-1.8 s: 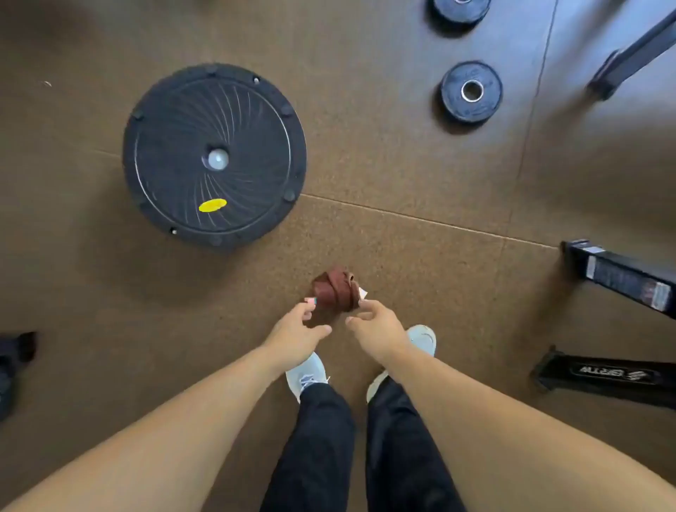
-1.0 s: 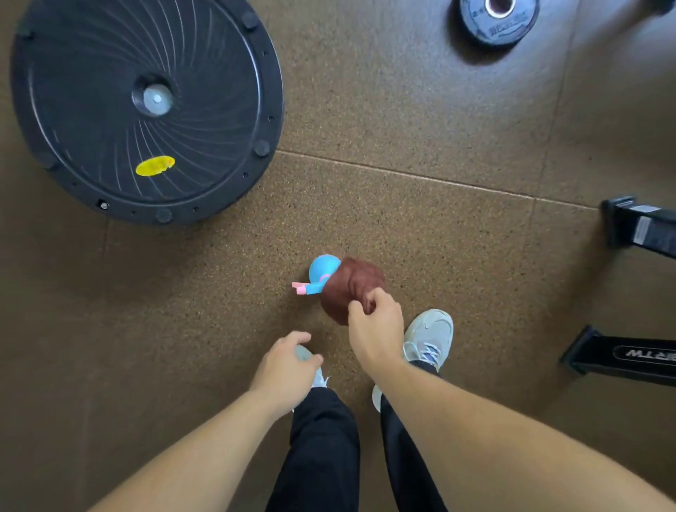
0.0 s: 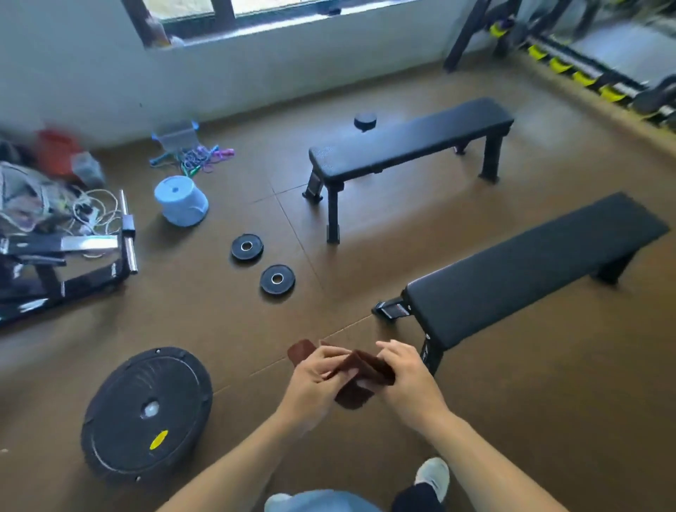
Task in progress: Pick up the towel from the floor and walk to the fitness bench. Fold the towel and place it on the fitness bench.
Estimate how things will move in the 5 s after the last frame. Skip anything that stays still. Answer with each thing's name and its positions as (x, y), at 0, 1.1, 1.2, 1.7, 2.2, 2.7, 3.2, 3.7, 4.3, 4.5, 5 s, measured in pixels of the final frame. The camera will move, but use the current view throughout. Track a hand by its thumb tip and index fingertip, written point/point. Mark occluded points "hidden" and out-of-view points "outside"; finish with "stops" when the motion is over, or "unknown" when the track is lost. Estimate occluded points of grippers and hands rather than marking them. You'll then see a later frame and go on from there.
brown towel: (351, 373) (510, 237) (501, 235) (470, 302) (459, 302) (455, 308) (459, 287) (471, 301) (473, 290) (468, 295) (459, 319)
left hand: (353, 370)/(361, 361) (479, 248)/(483, 244) (482, 255)/(488, 247) (472, 335)/(477, 331) (438, 304)/(431, 303) (445, 308)/(433, 307) (441, 289)/(442, 286) (473, 323)/(479, 321) (455, 290)/(458, 282) (448, 298)/(453, 287) (439, 340)/(439, 327)
right hand: (359, 378)/(365, 361) (527, 237)/(519, 232) (523, 247)/(516, 240) (500, 323)/(491, 323) (462, 294)/(455, 286) (453, 303)/(451, 297) (465, 279)/(457, 274) (495, 321)/(488, 310) (480, 280)/(471, 276) (479, 286)/(471, 283) (450, 333)/(446, 318)

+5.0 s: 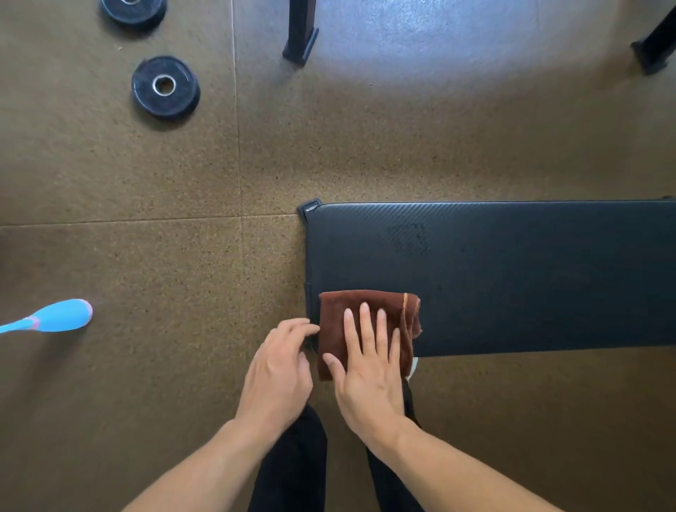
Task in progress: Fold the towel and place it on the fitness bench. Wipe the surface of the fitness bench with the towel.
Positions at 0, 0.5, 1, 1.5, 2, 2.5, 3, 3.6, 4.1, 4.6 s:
brown towel: (367, 331) (370, 225) (487, 218) (430, 260) (416, 216) (412, 261) (364, 287) (441, 309) (613, 216) (526, 215)
left hand: (297, 354)/(316, 327) (337, 273)/(315, 219) (366, 320)/(315, 223) (370, 324)/(314, 222) (368, 325)/(317, 222) (367, 332)/(324, 226) (319, 374)/(278, 333) (396, 291)/(374, 260) (480, 274)/(423, 226) (478, 277)/(422, 222)
right hand: (334, 347)/(353, 309) (332, 230)/(342, 191) (464, 202)/(464, 195) (396, 287)/(397, 260) (381, 192)/(390, 204) (393, 298)/(376, 276) (331, 304)/(333, 259) (417, 344)/(402, 310) (601, 184)/(593, 193) (506, 205)/(499, 196)

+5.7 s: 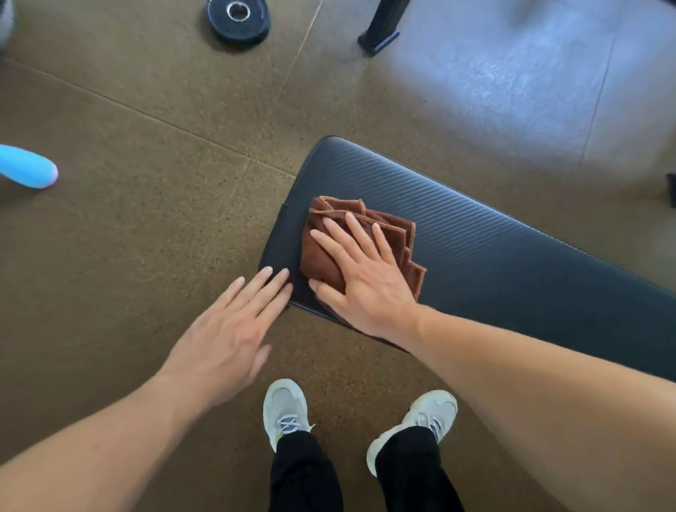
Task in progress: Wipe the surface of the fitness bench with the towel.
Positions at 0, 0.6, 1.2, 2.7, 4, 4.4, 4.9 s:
brown towel: (360, 251) (340, 278) (619, 285) (622, 316) (537, 275) (531, 365) outside
left hand: (266, 353)/(282, 286) (254, 309)/(276, 248) (555, 327)/(535, 243) (550, 388)/(541, 292) (447, 416)/(426, 332) (444, 407)/(421, 336) (602, 377)/(597, 327)
right hand: (315, 279)/(317, 230) (300, 324)/(293, 270) (598, 282)/(600, 246) (594, 335)/(573, 302) (505, 257)/(522, 225) (498, 410)/(484, 359) (643, 400)/(647, 357)

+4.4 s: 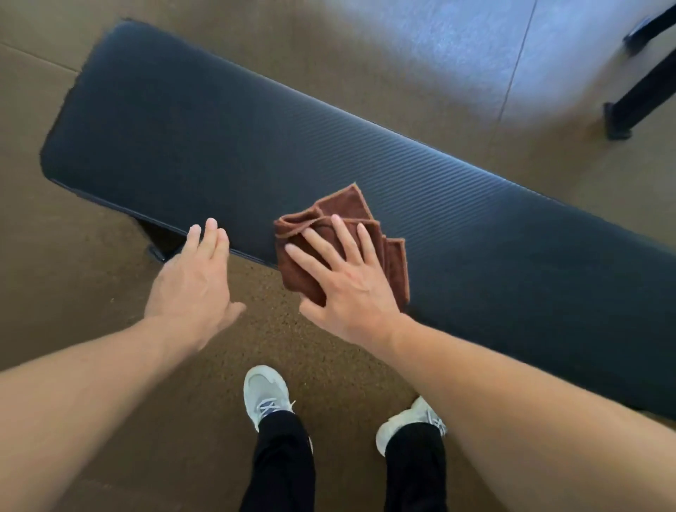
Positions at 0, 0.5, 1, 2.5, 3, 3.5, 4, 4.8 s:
brown towel: (341, 253) (505, 285) (569, 232) (549, 214) (544, 215) (519, 201) (598, 230) (466, 250)
left hand: (251, 299)/(219, 224) (413, 262)/(412, 212) (462, 294)/(455, 195) (454, 289)/(453, 191) (458, 290)/(455, 191) (460, 290)/(458, 191) (460, 292)/(458, 190) (319, 422)/(302, 353)
right hand: (300, 298)/(292, 249) (466, 289)/(479, 249) (556, 187)/(549, 198) (512, 205)/(515, 185) (517, 179)/(508, 181) (501, 169)/(507, 177) (566, 200)/(556, 193) (426, 233)/(443, 199)

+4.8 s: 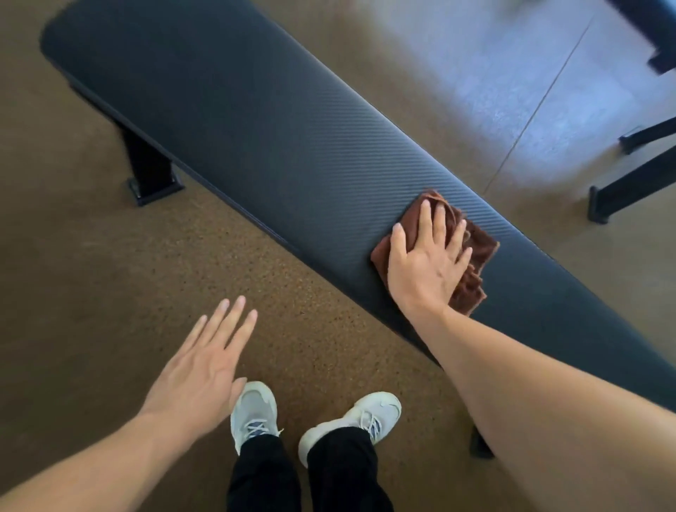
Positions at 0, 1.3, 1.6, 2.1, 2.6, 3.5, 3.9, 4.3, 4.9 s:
brown towel: (435, 255) (639, 357) (669, 380) (674, 377) outside (548, 392) (596, 415) (591, 401) (578, 359)
left hand: (243, 388)/(248, 312) (582, 362)/(582, 275) (597, 403)/(587, 287) (608, 410)/(595, 290) (603, 411)/(594, 291) (537, 418)/(516, 362) (573, 372)/(577, 344) (596, 431)/(573, 398) (603, 289)/(587, 287)
right hand: (403, 227)/(427, 203) (624, 334)/(629, 311) (667, 340)/(656, 344) (665, 345)/(655, 340) outside (552, 413)/(570, 390) (624, 421)/(620, 422) (639, 399)/(617, 379) (580, 397)/(585, 407)

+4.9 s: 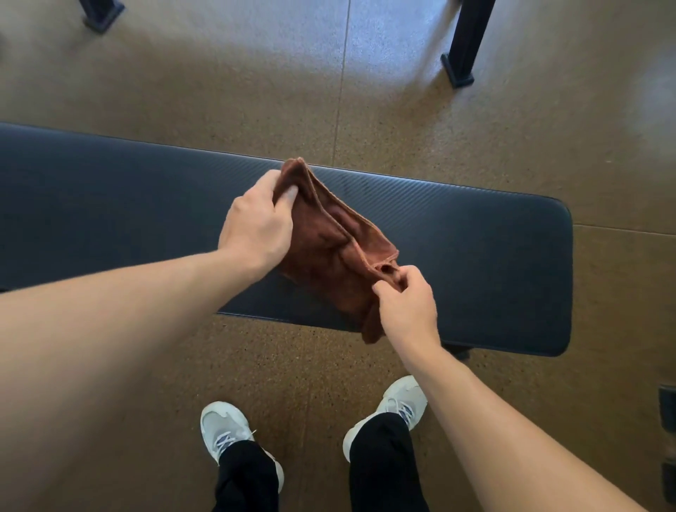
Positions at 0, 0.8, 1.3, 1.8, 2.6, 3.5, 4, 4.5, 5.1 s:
brown towel: (336, 249) (389, 272) (490, 259) (353, 246) (545, 300) (540, 288) (446, 292) (168, 280) (252, 296)
left hand: (292, 180)/(298, 184) (332, 284)/(331, 274) (359, 294)/(331, 249) (321, 298)/(325, 254) (530, 320)/(526, 213) (551, 303)/(527, 217) (374, 425)/(366, 349) (191, 398)/(154, 355) (188, 357)/(163, 313)
right hand: (377, 278)/(384, 285) (343, 301)/(369, 262) (450, 268)/(489, 230) (337, 266)/(332, 233) (564, 278)/(571, 270) (534, 309)/(541, 272) (440, 345)/(417, 302) (203, 311)/(141, 306) (279, 318)/(244, 312)

